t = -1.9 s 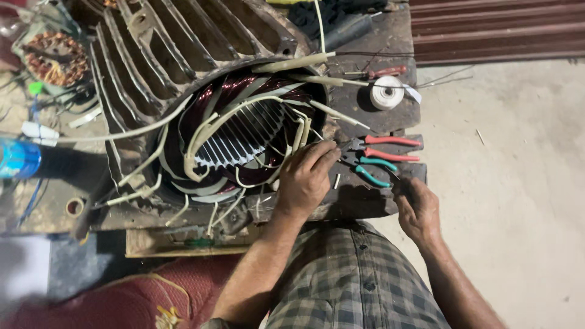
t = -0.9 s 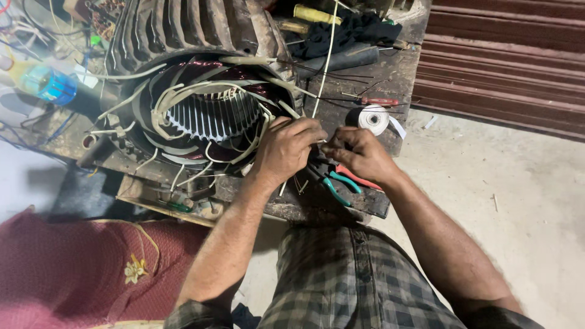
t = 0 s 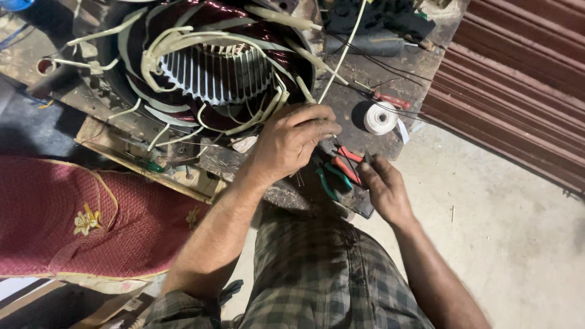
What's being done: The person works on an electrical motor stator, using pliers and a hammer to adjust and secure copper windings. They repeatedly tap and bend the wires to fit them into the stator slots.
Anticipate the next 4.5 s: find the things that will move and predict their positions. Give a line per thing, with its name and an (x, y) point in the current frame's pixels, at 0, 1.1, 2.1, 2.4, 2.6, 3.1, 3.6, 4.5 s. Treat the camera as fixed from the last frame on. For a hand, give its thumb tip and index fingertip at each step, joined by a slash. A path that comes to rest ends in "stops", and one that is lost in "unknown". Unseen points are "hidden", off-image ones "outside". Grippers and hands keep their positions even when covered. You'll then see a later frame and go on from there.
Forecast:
flat metal scraper blade: (367, 163) (392, 153) (328, 164) (349, 219) (338, 218) (310, 215) (358, 229) hidden
sleeved copper winding lead wires: (336, 144) (320, 149) (312, 154) (306, 151) (313, 151) (316, 152) (311, 144) (314, 137)
left hand: (322, 136)/(336, 131) (306, 141)/(315, 138) (297, 143)/(307, 142) (297, 141)/(310, 142) (295, 142)/(307, 139) (299, 144)/(309, 138) (297, 141)/(310, 134) (288, 139)/(304, 129)
right hand: (364, 166)/(362, 168) (322, 159)/(346, 155) (316, 170)/(330, 176) (337, 210)/(338, 217) (319, 160)/(313, 166) (329, 187)/(323, 187) (385, 199)/(375, 208) (320, 146)/(314, 151)

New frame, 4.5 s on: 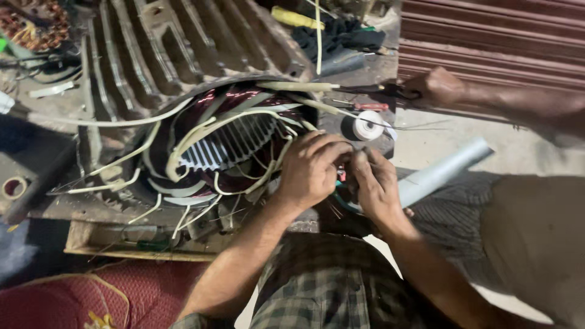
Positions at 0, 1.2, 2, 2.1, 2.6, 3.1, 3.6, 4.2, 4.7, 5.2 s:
flat metal scraper blade: hidden hidden (453, 134) (515, 140) (436, 107) (447, 107) (405, 223) (414, 221) (352, 152) (403, 165)
sleeved copper winding lead wires: (352, 152) (362, 154) (354, 168) (351, 162) (351, 164) (351, 165) (352, 172) (352, 163) (338, 139) (344, 146)
left hand: (330, 161)/(346, 148) (337, 157)/(348, 144) (332, 159)/(341, 150) (337, 160)/(341, 153) (340, 161)/(342, 151) (341, 159)/(342, 150) (341, 163)/(340, 160) (339, 157)/(338, 153) (329, 147)/(334, 145) (339, 146)/(339, 143)
right hand: (358, 157)/(351, 163) (359, 154)/(370, 157) (380, 182)/(400, 169) (407, 193)/(435, 166) (374, 158)/(376, 151) (379, 153)/(377, 147) (417, 211)/(438, 204) (419, 187)/(401, 174) (360, 156)/(348, 139) (411, 159)/(408, 151)

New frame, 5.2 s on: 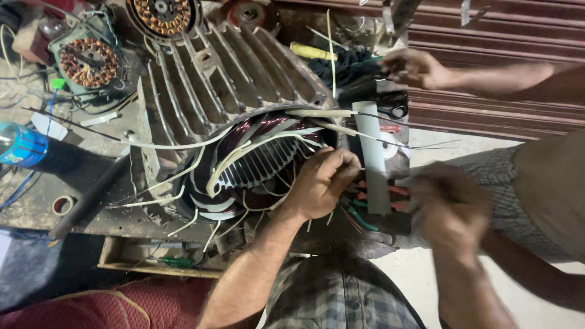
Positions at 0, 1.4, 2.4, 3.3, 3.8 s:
flat metal scraper blade: (416, 187) (378, 167) (367, 173) (412, 186) (416, 182)
sleeved copper winding lead wires: (360, 169) (368, 168) (363, 167) (372, 164) (377, 163)
left hand: (356, 169)/(355, 166) (357, 170)/(366, 161) (358, 169)/(362, 163) (364, 165)/(363, 163) (370, 164)/(369, 161)
right hand: (423, 182)/(421, 175) (381, 181)/(378, 170) (374, 175)/(369, 163) (411, 185)/(407, 169) (420, 185)/(416, 169)

